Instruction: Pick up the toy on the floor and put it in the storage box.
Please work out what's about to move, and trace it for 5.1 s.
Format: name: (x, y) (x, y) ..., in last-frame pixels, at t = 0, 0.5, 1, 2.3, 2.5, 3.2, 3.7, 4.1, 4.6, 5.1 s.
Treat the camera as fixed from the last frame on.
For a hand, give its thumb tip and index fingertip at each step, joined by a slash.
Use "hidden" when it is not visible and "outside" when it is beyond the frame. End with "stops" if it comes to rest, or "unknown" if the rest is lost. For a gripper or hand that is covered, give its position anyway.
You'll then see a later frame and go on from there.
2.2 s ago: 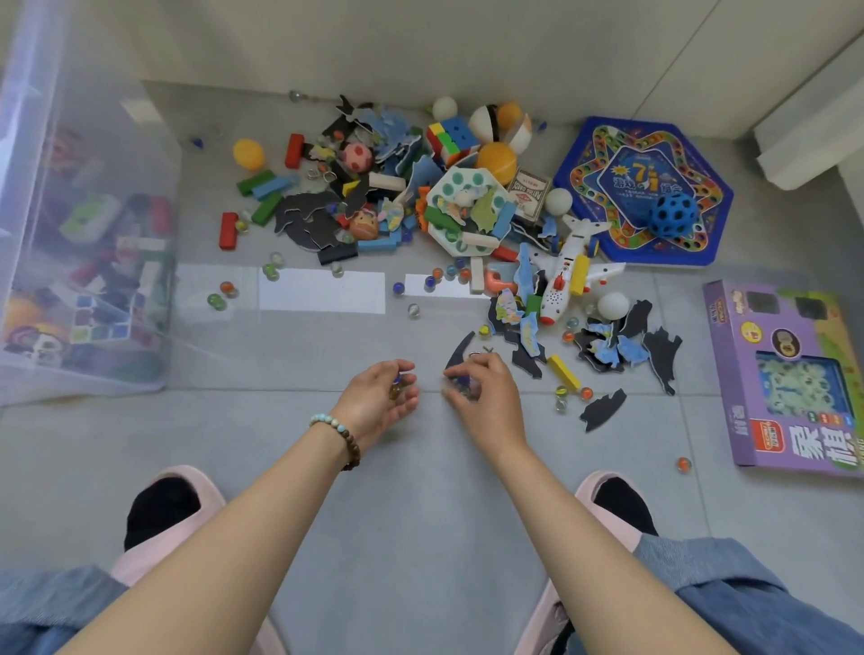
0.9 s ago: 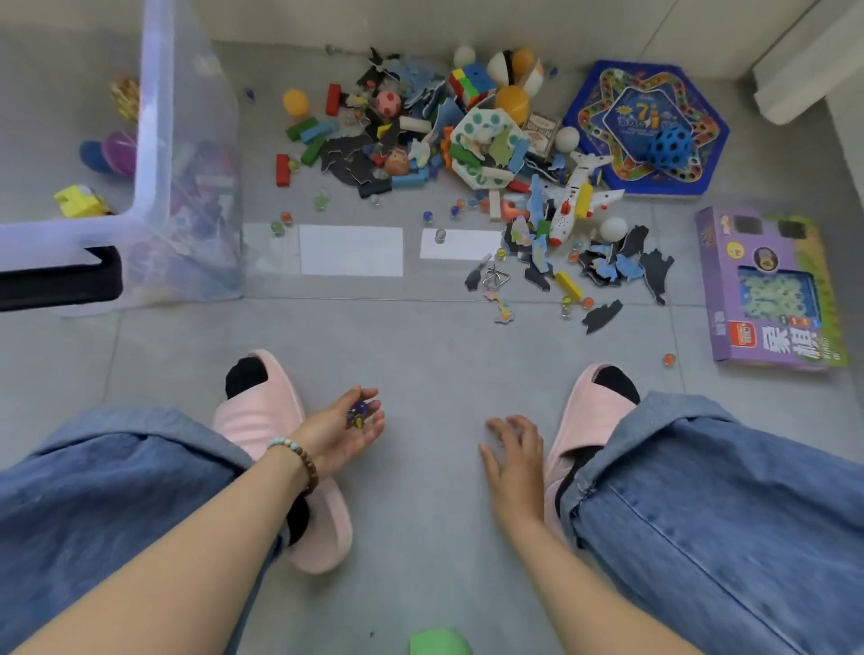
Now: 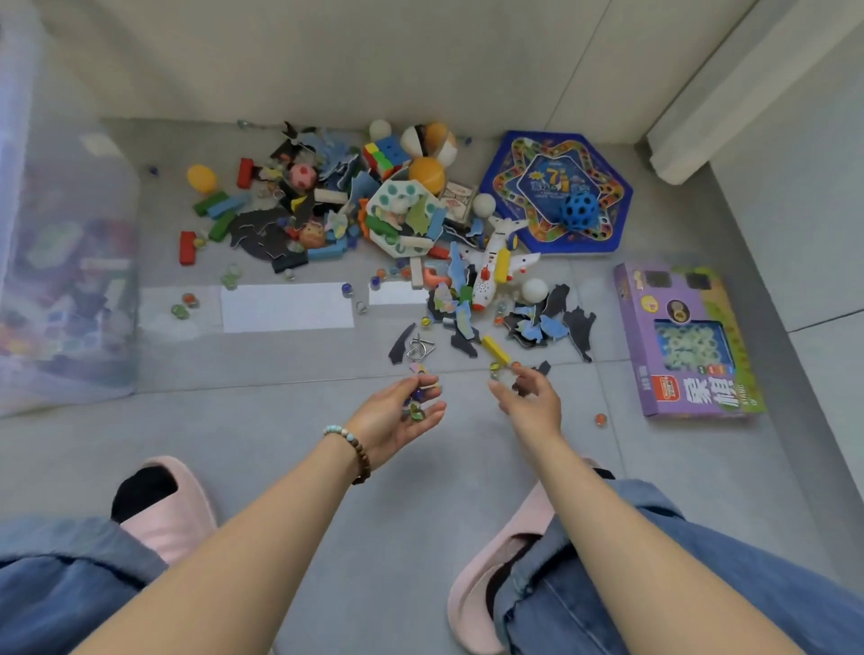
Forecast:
yellow wooden block: (495, 351) (495, 351) (498, 347) outside hidden hidden hidden hidden hidden hidden
handful of glass marbles: (417, 404) (432, 391) (445, 367) outside hidden hidden hidden hidden hidden hidden
handful of colourful marbles: hidden hidden hidden hidden hidden (189, 295) (212, 297) (235, 288) (262, 280) (253, 310)
left hand: (419, 376)/(437, 382) (436, 368)/(456, 369) (445, 342)/(463, 347) outside outside (221, 306)/(168, 286) (218, 299)/(210, 286) (243, 287)/(243, 275) (260, 266)/(271, 268) (248, 284)/(266, 286)
right hand: (489, 381)/(506, 369) (478, 362)/(477, 356) (497, 354)/(499, 337) outside outside (339, 286)/(341, 262) (338, 294)/(336, 275) (332, 288)/(330, 279) (338, 276)/(334, 264) (339, 302)/(335, 271)

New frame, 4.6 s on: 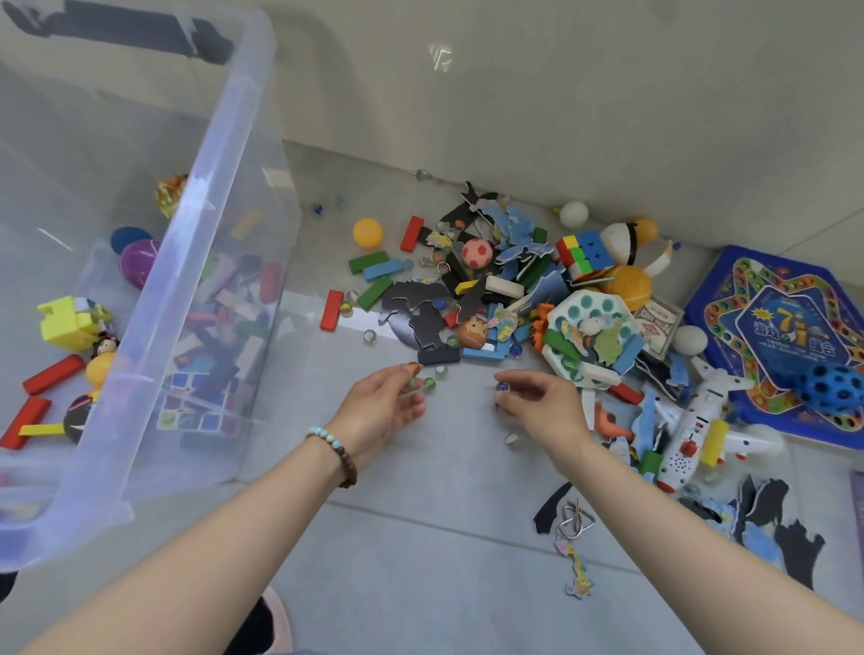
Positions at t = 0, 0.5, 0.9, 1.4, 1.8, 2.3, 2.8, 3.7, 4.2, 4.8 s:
handful of colourful marbles: (412, 382) (391, 418) (386, 441) (358, 429) (346, 427) (275, 433) (219, 417) (271, 362) (277, 373) outside
left hand: (415, 366)/(424, 368) (393, 380)/(414, 392) (388, 402)/(418, 417) (358, 395)/(383, 395) (341, 391)/(362, 396) (276, 397)/(295, 401) (221, 381)/(239, 382) (273, 331)/(290, 333) (277, 339)/(299, 344) outside
right hand: (495, 393)/(493, 375) (493, 433)/(498, 392) (462, 421)/(457, 405) (442, 410)/(437, 400) (436, 376)/(436, 360) (362, 362)/(356, 365) (281, 373)/(292, 361) (334, 301)/(347, 296) (362, 332)/(367, 326) (28, 83)/(31, 77)

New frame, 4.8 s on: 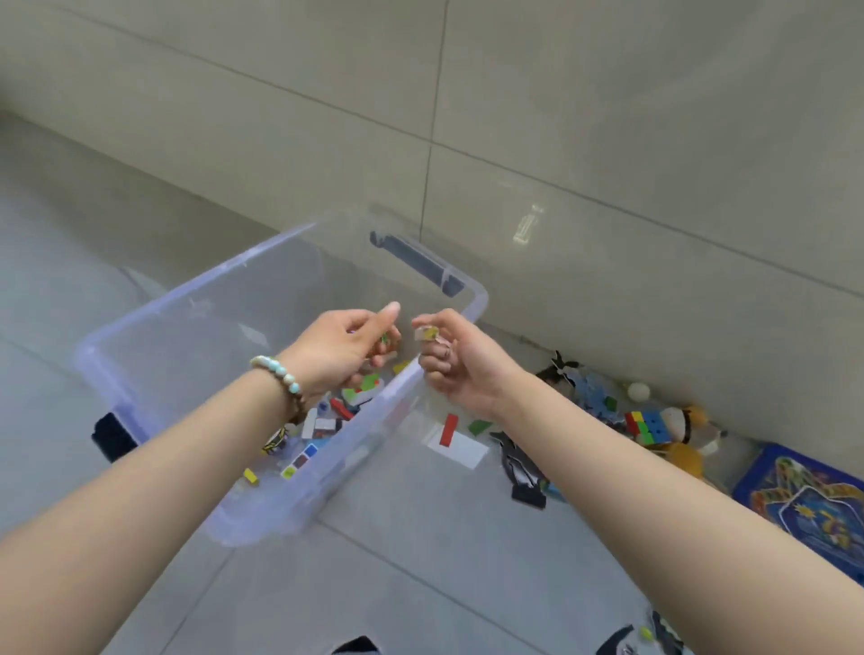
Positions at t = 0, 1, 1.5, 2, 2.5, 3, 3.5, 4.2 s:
clear plastic storage box: (270, 358) (276, 356) (240, 342) (265, 328) stops
orange ping-pong ball: (484, 377) (484, 377) (484, 377) (484, 377) (479, 380) (378, 271) (280, 294) (280, 294)
red wooden block: (448, 429) (448, 429) (448, 429) (448, 429) (447, 426) (325, 235) hidden hidden
left hand: (393, 302)/(396, 337) (455, 342)/(448, 379) (387, 294)/(384, 318) (423, 321)/(402, 333) (451, 420)/(448, 412) (333, 232)/(333, 208) (444, 287)/(439, 265) (502, 405)/(494, 385)
right hand: (417, 327)/(431, 333) (539, 389)/(519, 398) (492, 379)/(488, 378) (475, 372)/(477, 353) (472, 373)/(474, 356) (364, 251)/(371, 224) (496, 340)/(500, 321) (524, 395)/(528, 378)

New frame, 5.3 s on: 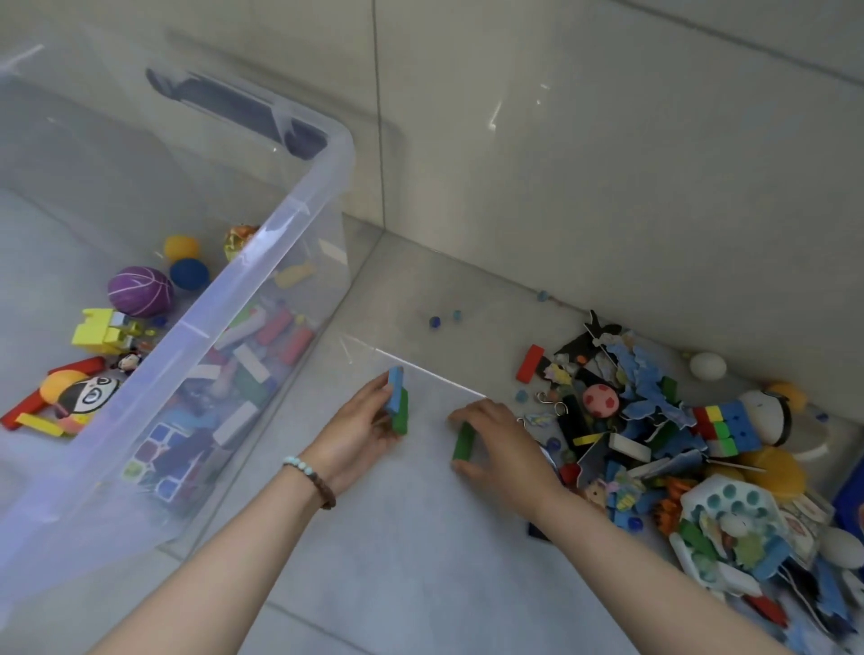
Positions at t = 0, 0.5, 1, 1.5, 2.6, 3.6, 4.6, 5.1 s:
red wooden block: (529, 363) (531, 359) (499, 348) (365, 357) outside hidden hidden hidden
green wooden block: (401, 412) (448, 415) (454, 394) (388, 375) outside hidden hidden hidden
light blue wooden block: (394, 389) (442, 390) (436, 381) hidden hidden hidden hidden hidden
green wooden block: (464, 442) (434, 415) (442, 396) (381, 375) outside hidden hidden hidden
bunch of black cutout, toy figure and blue block: hidden hidden hidden hidden hidden (611, 518) (583, 460) (589, 461)
dark blue marble: (435, 321) (435, 321) (435, 321) (435, 321) (29, 322) hidden hidden hidden
left hand: (392, 387)/(407, 372) (435, 372)/(465, 381) (429, 356)/(462, 362) (379, 343)/(392, 337) outside (541, 455)/(512, 447) (577, 479)/(569, 477) (594, 478)/(595, 476)
right hand: (453, 459)/(446, 417) (510, 369)/(532, 336) (476, 364)/(498, 319) (424, 327)/(433, 302) (7, 305)/outside (617, 483)/(617, 451) (604, 472)/(611, 488) (602, 468)/(596, 471)

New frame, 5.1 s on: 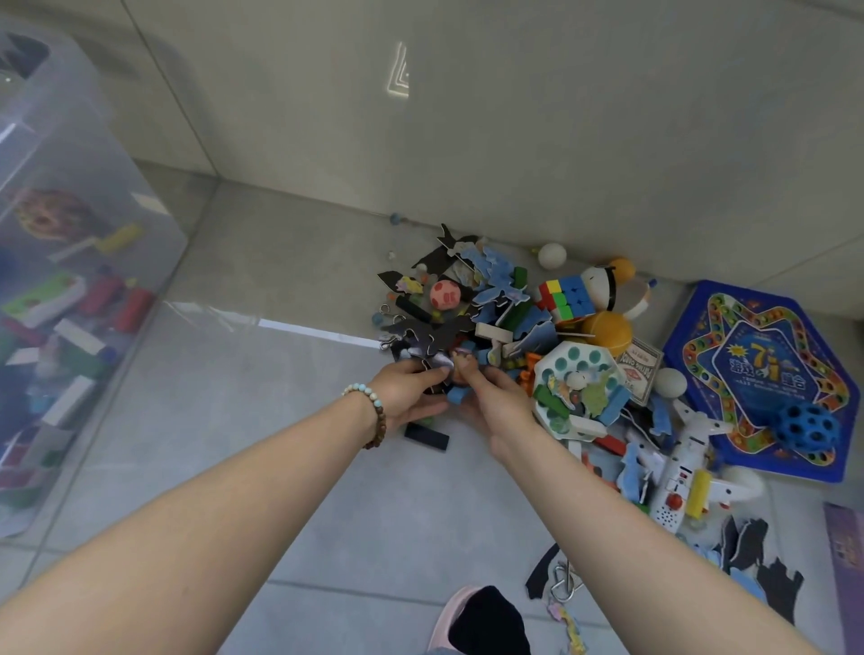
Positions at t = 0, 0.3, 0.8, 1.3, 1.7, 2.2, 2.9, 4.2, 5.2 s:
black wooden block: (427, 436) (427, 436) (427, 436) (427, 436) (427, 436) (423, 433) (391, 427) (365, 410) (385, 427)
bunch of black cutout, toy figure and blue block: (440, 354) (434, 343) outside hidden hidden hidden hidden hidden hidden
bunch of puzzle pieces and blocks: hidden hidden hidden hidden hidden (456, 350) (456, 350) (459, 332) (462, 331)
dark blue marble: hidden hidden hidden hidden (491, 404) (491, 404) (491, 404) (385, 398) (295, 403)
left hand: (450, 370)/(452, 368) (449, 361)/(451, 360) outside/(28, 137) outside (210, 253)/(233, 250) (372, 410)/(373, 409) (405, 378)/(425, 396) (379, 371)/(400, 376) (401, 395)/(425, 399)
right hand: (457, 360)/(459, 366) (461, 358)/(459, 359) outside/(44, 115) outside (408, 329)/(415, 316) (409, 445)/(412, 418) (478, 410)/(483, 389) (422, 331)/(480, 331) (449, 335)/(465, 331)

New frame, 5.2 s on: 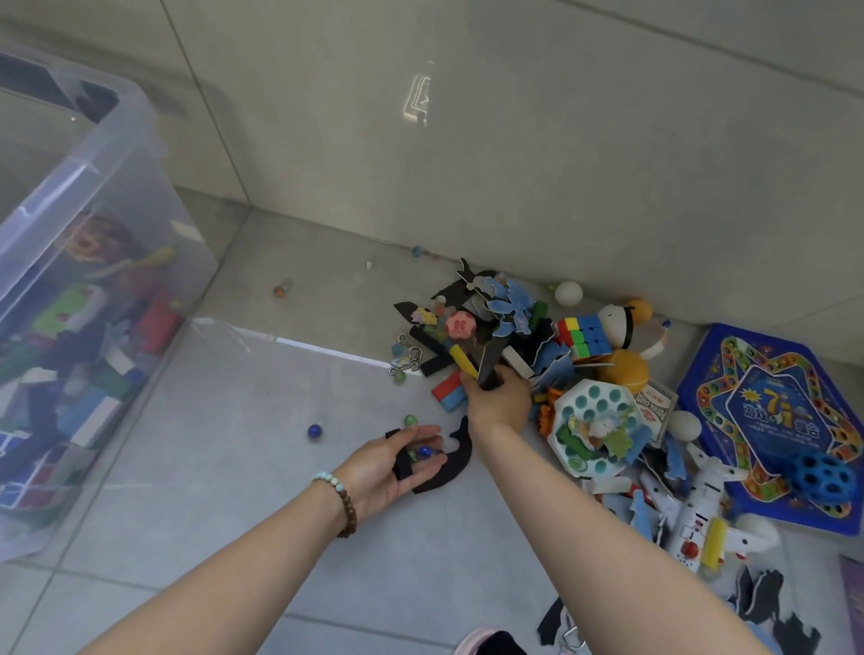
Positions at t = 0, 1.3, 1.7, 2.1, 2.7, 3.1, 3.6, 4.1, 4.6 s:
dark blue marble: (315, 432) (315, 432) (315, 432) outside (102, 603) (174, 568) (182, 551) (189, 534) (348, 378)
green marble: (410, 420) (410, 420) (410, 420) (410, 420) (410, 420) (378, 438) (300, 480) (60, 611) (310, 399)
green marble: hidden (246, 419) (246, 419) (246, 419) (246, 419) (246, 419) (153, 530) hidden hidden
left hand: (418, 428)/(442, 433) outside outside outside (45, 653)/(61, 618) (41, 600)/(88, 590) outside (72, 554)/(113, 548) (328, 361)/(345, 370)
right hand: (467, 369)/(482, 365) outside (133, 559)/(148, 524) (116, 596)/(130, 564) (246, 570)/(272, 525) (119, 587)/(134, 565) (23, 613)/(40, 575) (116, 547)/(132, 519) (439, 363)/(447, 349)

